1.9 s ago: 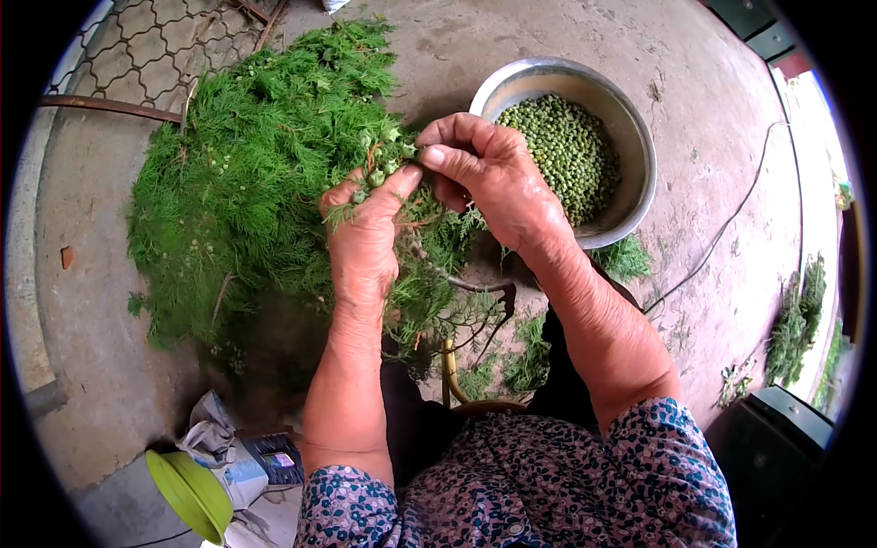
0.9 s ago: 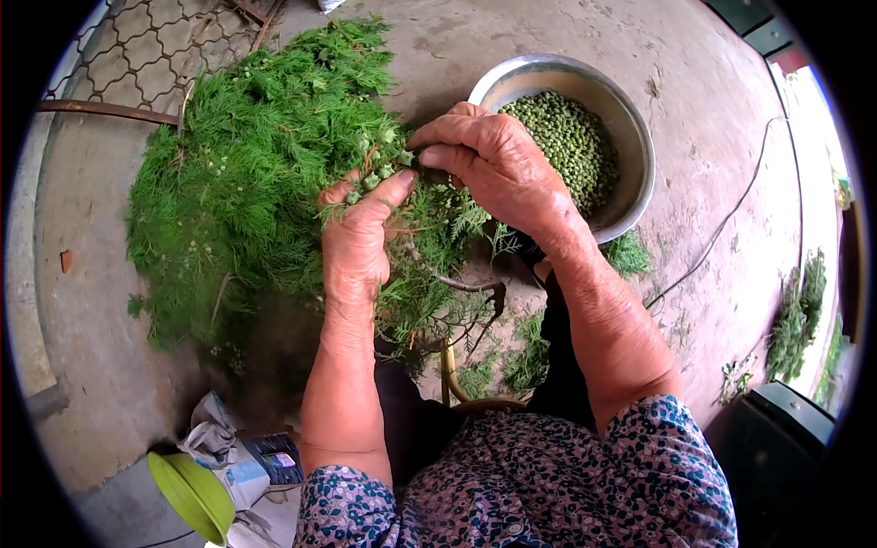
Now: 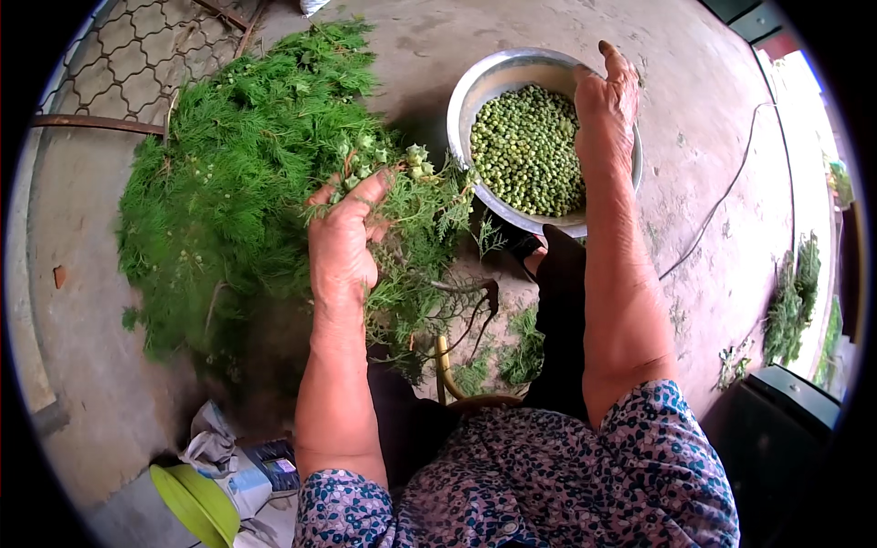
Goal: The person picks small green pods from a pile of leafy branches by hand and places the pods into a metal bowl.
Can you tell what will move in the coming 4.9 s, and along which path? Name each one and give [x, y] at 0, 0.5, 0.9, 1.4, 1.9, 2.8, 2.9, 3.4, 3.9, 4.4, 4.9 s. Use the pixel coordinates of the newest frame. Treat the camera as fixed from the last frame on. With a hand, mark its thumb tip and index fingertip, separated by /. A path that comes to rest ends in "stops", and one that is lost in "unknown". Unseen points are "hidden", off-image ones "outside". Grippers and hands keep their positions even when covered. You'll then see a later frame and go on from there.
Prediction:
left hand: [385, 175]/[348, 169] [406, 180]/[393, 158] [394, 169]/[381, 161] [392, 169]/[382, 154] [394, 173]/[383, 156] [393, 182]/[383, 160] [392, 185]/[385, 167] [383, 177]/[376, 165] [382, 182]/[370, 170] [382, 172]/[382, 161] [410, 181]/[400, 167]
right hand: [593, 74]/[600, 47] [400, 157]/[405, 140] [442, 96]/[436, 109] [407, 158]/[404, 138] [410, 132]/[409, 137] [438, 105]/[436, 114] [459, 94]/[456, 105] [408, 137]/[402, 155] [525, 69]/[520, 63] [415, 179]/[406, 139] [425, 156]/[422, 154]

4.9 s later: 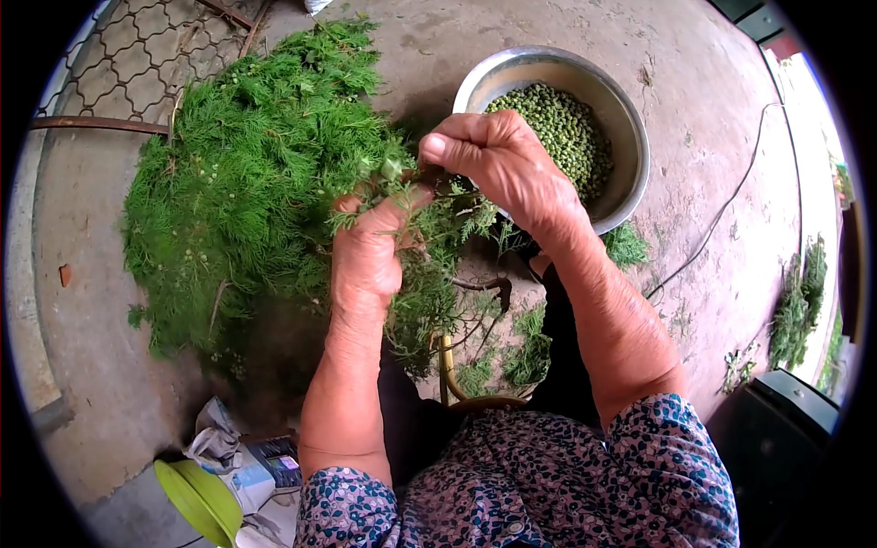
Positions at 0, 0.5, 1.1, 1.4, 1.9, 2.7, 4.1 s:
leafy branch with green pods: [421, 238] [415, 233] [415, 237] [411, 237] [417, 239] [413, 238] [378, 240]
left hand: [412, 183]/[402, 168] [372, 166]/[372, 153] [374, 178]/[378, 170] [376, 179]/[365, 172] [392, 177]/[391, 168] [368, 181]/[380, 170] [297, 168]/[331, 148]
right hand: [428, 157]/[424, 156] [430, 157]/[418, 143] [418, 155]/[414, 159] [437, 122]/[418, 120] [419, 138]/[420, 141] [399, 171]/[412, 155] [390, 220]/[381, 226]

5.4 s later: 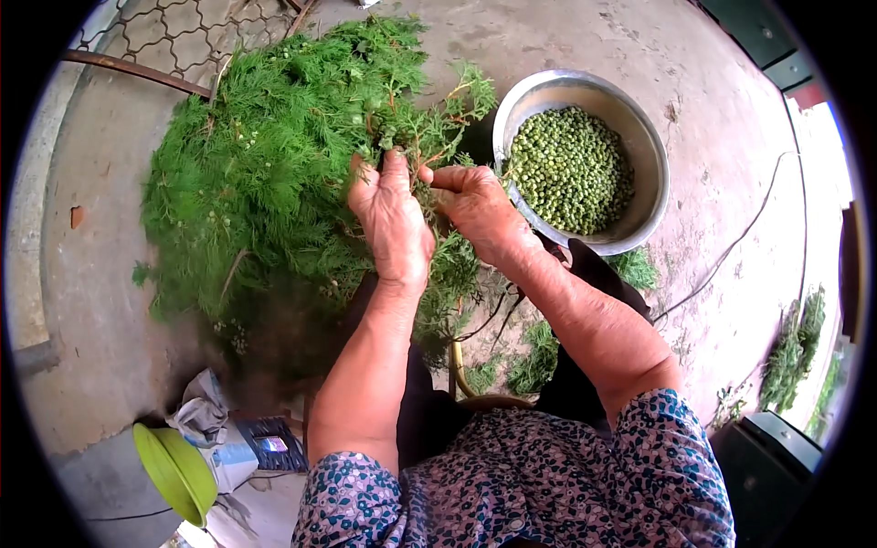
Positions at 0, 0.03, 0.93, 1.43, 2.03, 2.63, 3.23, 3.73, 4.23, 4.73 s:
leafy branch with green pods: [436, 212] [434, 212] [448, 231] [443, 235] [449, 239] [450, 234] [460, 229] [455, 234] [466, 235] [464, 238]
left hand: [391, 146]/[396, 149] [392, 146]/[394, 149] [428, 150]/[421, 136] [426, 149]/[425, 145] [422, 171]/[439, 142] [434, 152]/[434, 143] [437, 155]/[423, 146] [442, 157]/[427, 145] [460, 158]/[455, 154] [456, 153]/[443, 144]
right hand: [424, 191]/[417, 179] [424, 190]/[418, 178] [433, 153]/[428, 130] [437, 151]/[428, 136] [438, 165]/[429, 145] [485, 110]/[473, 109] [668, 95]/[637, 108] [654, 139]/[657, 130] [464, 166]/[469, 138] [520, 95]/[515, 95]

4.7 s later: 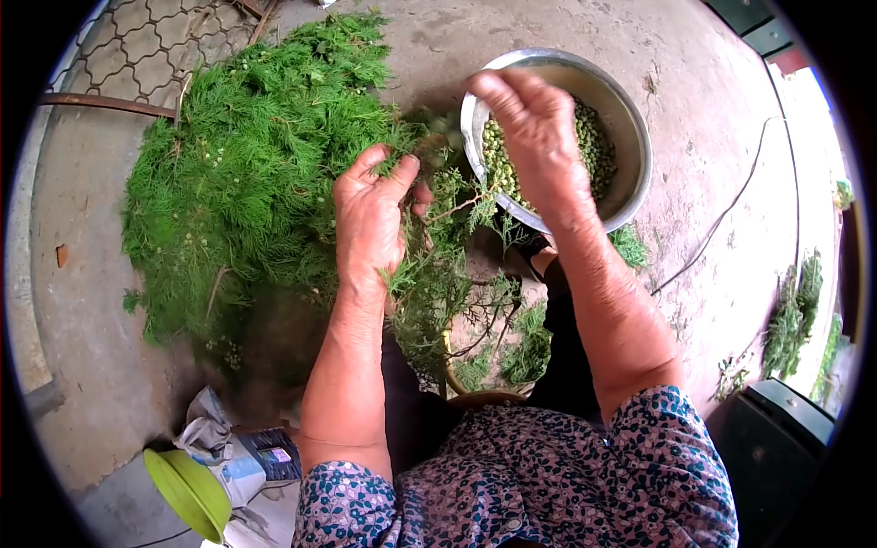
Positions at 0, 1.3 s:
right hand: [475, 82]/[472, 81] [524, 71]/[517, 56]

